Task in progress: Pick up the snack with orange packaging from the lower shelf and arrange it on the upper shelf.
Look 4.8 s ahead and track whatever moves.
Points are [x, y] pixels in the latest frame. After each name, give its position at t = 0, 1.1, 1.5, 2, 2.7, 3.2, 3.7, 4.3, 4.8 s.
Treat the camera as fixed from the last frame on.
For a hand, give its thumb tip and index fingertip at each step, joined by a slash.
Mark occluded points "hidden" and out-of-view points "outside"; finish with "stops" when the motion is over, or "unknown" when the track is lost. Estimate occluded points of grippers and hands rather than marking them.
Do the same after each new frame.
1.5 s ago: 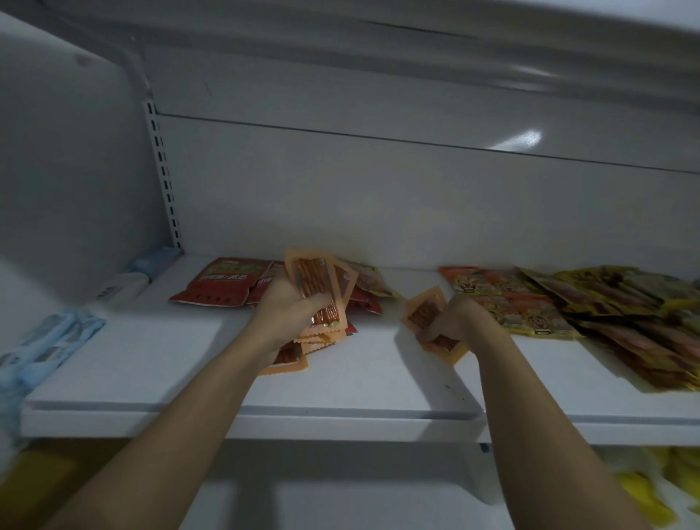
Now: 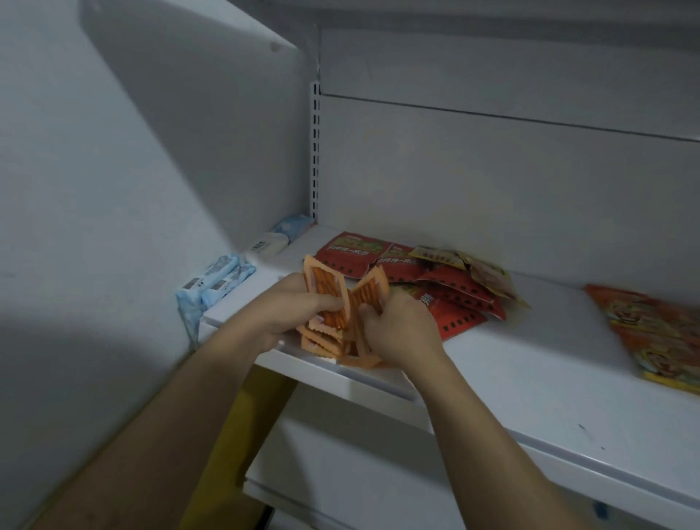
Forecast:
stack of orange snack packets: [326, 297] [530, 313] [579, 351] outside hidden hidden hidden hidden hidden
orange snack packets: [367, 306] [619, 325] [667, 383] outside hidden hidden hidden hidden hidden
left hand: [343, 301]/[349, 300] [543, 337]/[539, 294] [601, 378]/[599, 355] outside unknown
right hand: [365, 303]/[377, 310] [599, 335]/[628, 315] [637, 394]/[646, 360] outside unknown

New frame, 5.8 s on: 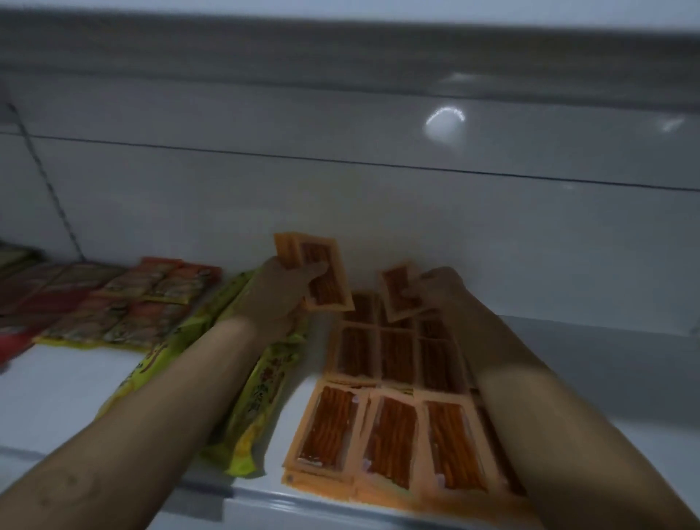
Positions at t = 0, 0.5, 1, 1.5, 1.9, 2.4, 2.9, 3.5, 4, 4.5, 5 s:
stack of orange snack packets: [317, 272] [326, 279] [306, 259] [286, 252] [288, 261] [305, 264] [361, 292] [398, 284] [412, 311] [416, 305] [406, 315]
orange snack packets: [401, 291] [387, 307] [383, 310] hidden hidden hidden hidden hidden hidden hidden hidden
orange snack packet: hidden hidden hidden [349, 272] [355, 305] [343, 310] hidden hidden hidden hidden hidden
orange snack packet: hidden hidden hidden hidden hidden [341, 262] [434, 309] [447, 323] stops
left hand: [324, 267]/[327, 267] [333, 275]/[333, 274] [322, 255]/[321, 261] [295, 258]/[290, 261] [293, 269]/[290, 267] [330, 270]/[330, 268] [372, 293]/[372, 289] [421, 282]/[419, 284] [425, 323]/[425, 312] [436, 309]/[425, 304] [413, 314]/[414, 311]
right hand: [401, 294]/[411, 292] [393, 308]/[406, 304] [321, 265]/[334, 257] [346, 276]/[357, 277] [362, 300]/[374, 290] [338, 261]/[351, 270] [434, 313]/[453, 300] [427, 291]/[435, 265] [476, 320]/[482, 312] [459, 298]/[460, 281] [470, 343]/[466, 318]

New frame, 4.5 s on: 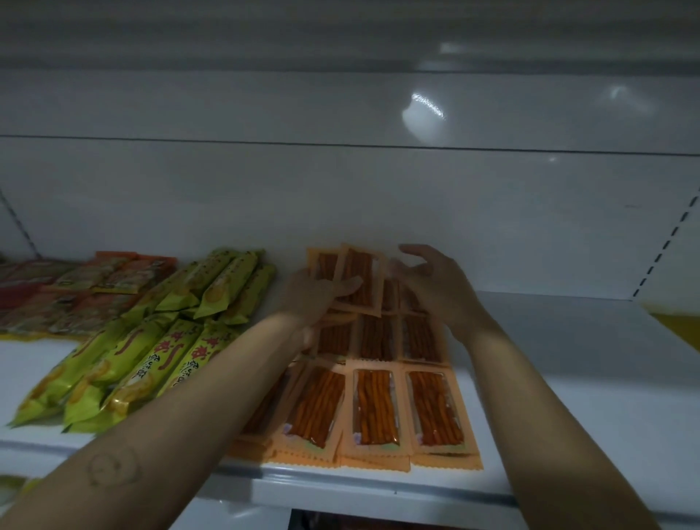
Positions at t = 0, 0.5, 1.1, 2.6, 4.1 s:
stack of orange snack packets: [348, 279] [339, 288] [336, 294] [328, 285] hidden
orange snack packet: hidden [397, 306] [379, 337] [377, 342] hidden
left hand: [365, 280]/[360, 277] [345, 287]/[347, 284] [339, 291]/[343, 288] [318, 270]/[329, 280] [203, 325]/[208, 301]
right hand: [387, 269]/[393, 253] [402, 313]/[400, 289] [381, 336]/[371, 317] [345, 288]/[349, 255] [243, 303]/[255, 271]

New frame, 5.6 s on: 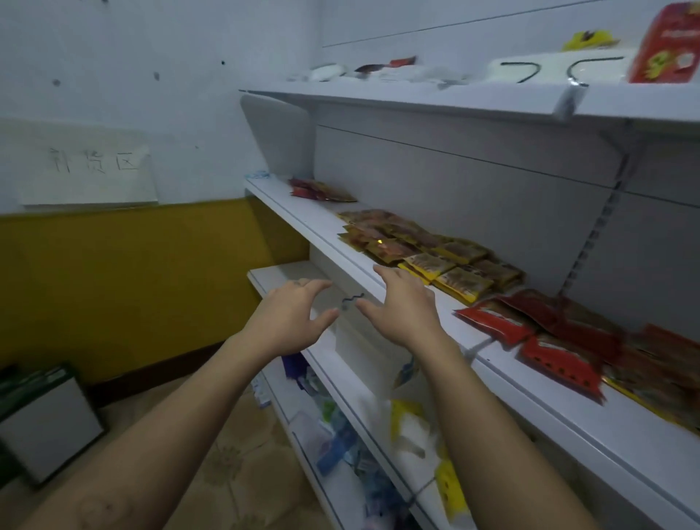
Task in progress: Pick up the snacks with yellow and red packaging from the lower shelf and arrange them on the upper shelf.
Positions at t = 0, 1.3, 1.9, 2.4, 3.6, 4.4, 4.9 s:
yellow stick-snack packet: hidden [316, 177] [321, 180] [327, 185] [324, 187] [373, 194] [438, 236]
left hand: [341, 303]/[333, 273] [296, 196]/[297, 187] [315, 178]/[323, 175] [321, 188]/[326, 184] [313, 183]/[326, 184] [359, 185]/[367, 178] [396, 208]/[412, 204]
right hand: [355, 291]/[374, 258] [305, 195]/[315, 187] [324, 184]/[330, 185] [328, 188]/[336, 189] [325, 194]/[331, 201] [366, 187]/[377, 174] [421, 227]/[437, 224]

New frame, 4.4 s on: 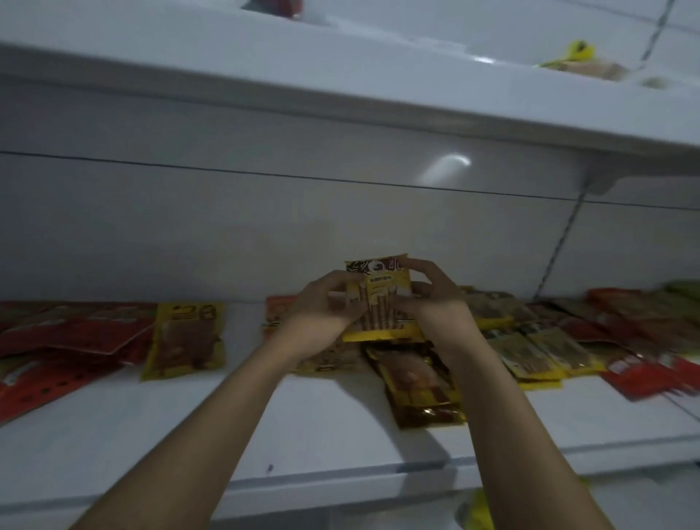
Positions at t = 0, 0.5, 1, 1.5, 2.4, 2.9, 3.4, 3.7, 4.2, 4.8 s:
yellow stick-snack packet: [378, 297] [554, 321] [528, 307] [510, 306] [517, 306] stops
yellow packet with brown snack: [186, 340] [186, 340] [186, 340] [186, 340] [186, 340] [194, 331] [251, 283] [344, 264] [442, 289] [419, 303]
left hand: [370, 300]/[372, 276] [543, 322]/[533, 299] [522, 332]/[505, 304] [528, 333]/[497, 302] [216, 333]/[197, 323] [144, 354]/[142, 358] [236, 315]/[242, 284] [348, 300]/[345, 266] [413, 323]/[419, 309] [421, 334]/[410, 314]
right hand: [396, 298]/[401, 263] [583, 329]/[586, 312] [560, 300]/[553, 292] [529, 298]/[526, 298] [245, 318]/[250, 281] [177, 344]/[182, 325] [249, 302]/[252, 283] [356, 288]/[354, 270] [464, 297]/[458, 280] [433, 302]/[425, 298]

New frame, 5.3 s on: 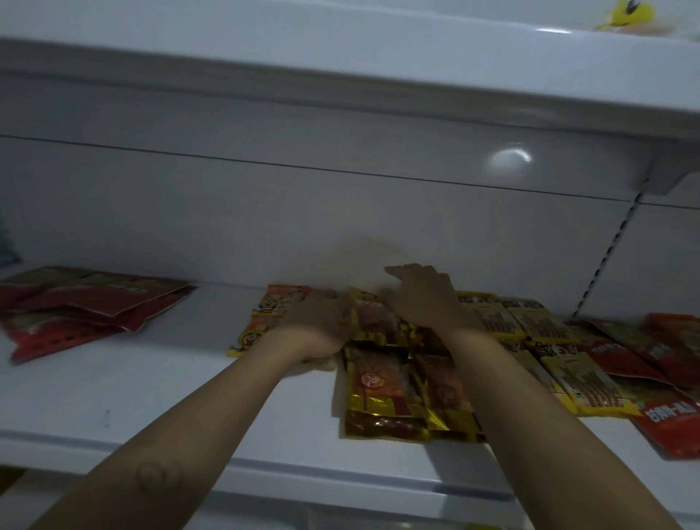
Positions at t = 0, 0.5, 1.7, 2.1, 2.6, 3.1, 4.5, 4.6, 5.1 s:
stack of red snack packets: [122, 296] [122, 296] [155, 292] [149, 294] [151, 285] [160, 301] [140, 273] [149, 264] [234, 259]
red snack packet: [66, 293] [66, 293] [66, 293] [66, 293] [86, 288] [117, 308] [96, 298] [98, 282] hidden
red snack packet: [55, 332] [55, 332] [55, 332] [55, 332] [55, 332] [55, 332] [63, 338] [63, 318] [169, 296]
left hand: [360, 323]/[359, 300] [129, 297]/[144, 279] [133, 294]/[136, 280] [123, 294]/[133, 276] [93, 291]/[88, 296] [86, 288]/[100, 285] [68, 321]/[73, 284] [72, 299]/[78, 269] [208, 230]/[217, 231]
right hand: [379, 289]/[385, 265] [150, 300]/[171, 272] [141, 287]/[150, 277] [137, 297]/[157, 274] [137, 288]/[151, 260] [154, 288]/[180, 280] [133, 283]/[152, 240] [143, 277]/[158, 233] [240, 278]/[265, 226]

